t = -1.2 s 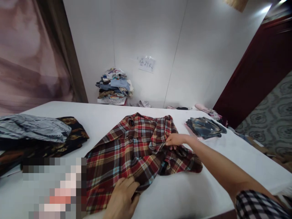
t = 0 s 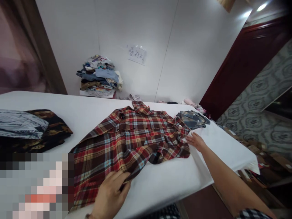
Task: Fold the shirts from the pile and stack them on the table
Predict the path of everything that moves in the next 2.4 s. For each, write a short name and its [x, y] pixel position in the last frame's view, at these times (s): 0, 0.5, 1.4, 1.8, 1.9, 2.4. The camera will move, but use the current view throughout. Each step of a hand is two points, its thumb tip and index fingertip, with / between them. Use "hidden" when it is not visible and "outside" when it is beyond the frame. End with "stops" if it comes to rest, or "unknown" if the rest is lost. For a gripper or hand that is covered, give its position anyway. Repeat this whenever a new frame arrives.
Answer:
red and brown plaid shirt: [130, 143] [137, 144] [143, 149] [141, 151] [139, 151] [139, 148]
left hand: [129, 179]/[131, 176] [123, 178]/[126, 171] [108, 184]/[110, 182] [104, 189]/[104, 181] [99, 190]/[101, 185] [96, 185]/[100, 179]
right hand: [190, 132]/[191, 131] [195, 145]/[195, 140] [188, 161]/[187, 150] [171, 203]/[160, 193] [165, 202]/[158, 194] [181, 180]/[179, 185]

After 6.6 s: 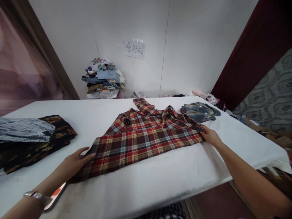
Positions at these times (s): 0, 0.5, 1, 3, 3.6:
red and brown plaid shirt: [144, 139] [142, 138] [149, 131] [147, 135] [146, 135]
left hand: [94, 153]/[90, 149] [100, 143]/[98, 140] [169, 118]/[170, 117] [115, 141]/[115, 142] [129, 161]/[128, 149]
right hand: [201, 132]/[199, 127] [183, 131]/[180, 127] [173, 137]/[171, 130] [180, 138]/[180, 136] [195, 142]/[190, 139]

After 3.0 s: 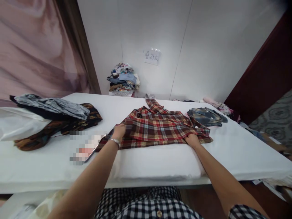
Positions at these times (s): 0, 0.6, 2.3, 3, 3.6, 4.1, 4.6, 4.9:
red and brown plaid shirt: [155, 128] [154, 127] [149, 136] [145, 135] [144, 132] [144, 132] [146, 130] [147, 129]
left hand: [130, 126]/[130, 127] [139, 144]/[138, 136] [113, 107]/[111, 108] [126, 112]/[125, 111] [121, 117]/[123, 118] [120, 121]/[123, 123] unknown
right hand: [184, 136]/[183, 135] [197, 139]/[192, 137] [176, 135]/[175, 130] [152, 106]/[154, 107] [183, 122]/[180, 120] [169, 113]/[169, 113] [225, 110]/[222, 105] [228, 137]/[229, 130]

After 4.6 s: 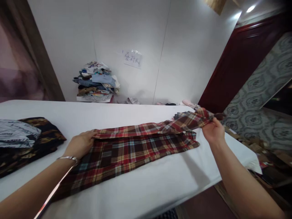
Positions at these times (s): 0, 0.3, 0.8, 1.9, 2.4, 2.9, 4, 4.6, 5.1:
right hand: [213, 117]/[210, 112] [218, 143]/[218, 136] [214, 126]/[213, 121] [165, 129]/[162, 127] [168, 124]/[165, 125] [164, 129]/[161, 129] [151, 144]/[150, 136] [164, 127]/[166, 124] [160, 130]/[162, 125]

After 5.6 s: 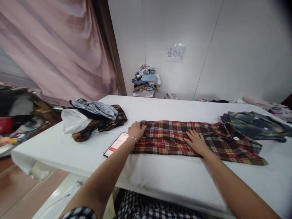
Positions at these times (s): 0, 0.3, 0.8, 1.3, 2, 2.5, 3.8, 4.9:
red and brown plaid shirt: [187, 140] [187, 139] [187, 139] [200, 139] [175, 139] [190, 140] [188, 139] [185, 139]
left hand: [146, 127]/[141, 125] [146, 127]/[141, 125] [148, 126]/[148, 124] [170, 122]/[166, 118] [147, 127]/[143, 126] [173, 123]/[169, 119] [184, 144]/[179, 133] [186, 126]/[186, 121]
right hand: [185, 139]/[186, 132] [185, 139]/[185, 133] [185, 139]/[184, 133] [199, 131]/[197, 124] [188, 138]/[184, 131] [191, 133]/[188, 128] [191, 143]/[184, 136] [192, 146]/[190, 149]

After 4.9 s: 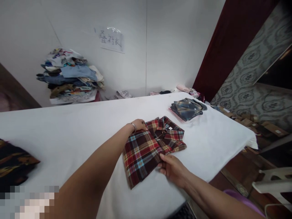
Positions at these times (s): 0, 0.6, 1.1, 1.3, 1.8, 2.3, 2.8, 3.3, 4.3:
red and brown plaid shirt: [151, 146] [132, 130] [136, 165] [136, 164] [135, 164] [136, 163] [137, 168] [137, 165] [137, 164]
left hand: [147, 130]/[146, 123] [103, 158]/[92, 133] [104, 176]/[98, 166] [111, 163]/[107, 155] [108, 177]/[102, 167] [112, 148]/[113, 153] [116, 156]/[108, 148] [130, 163]/[123, 150] [116, 163]/[111, 155]
right hand: [160, 154]/[158, 157] [158, 139]/[154, 134] [161, 152]/[158, 143] [152, 146]/[150, 138] [155, 153]/[152, 143] [145, 136]/[143, 129] [142, 141]/[140, 133] [134, 154]/[132, 143] [162, 154]/[159, 145]

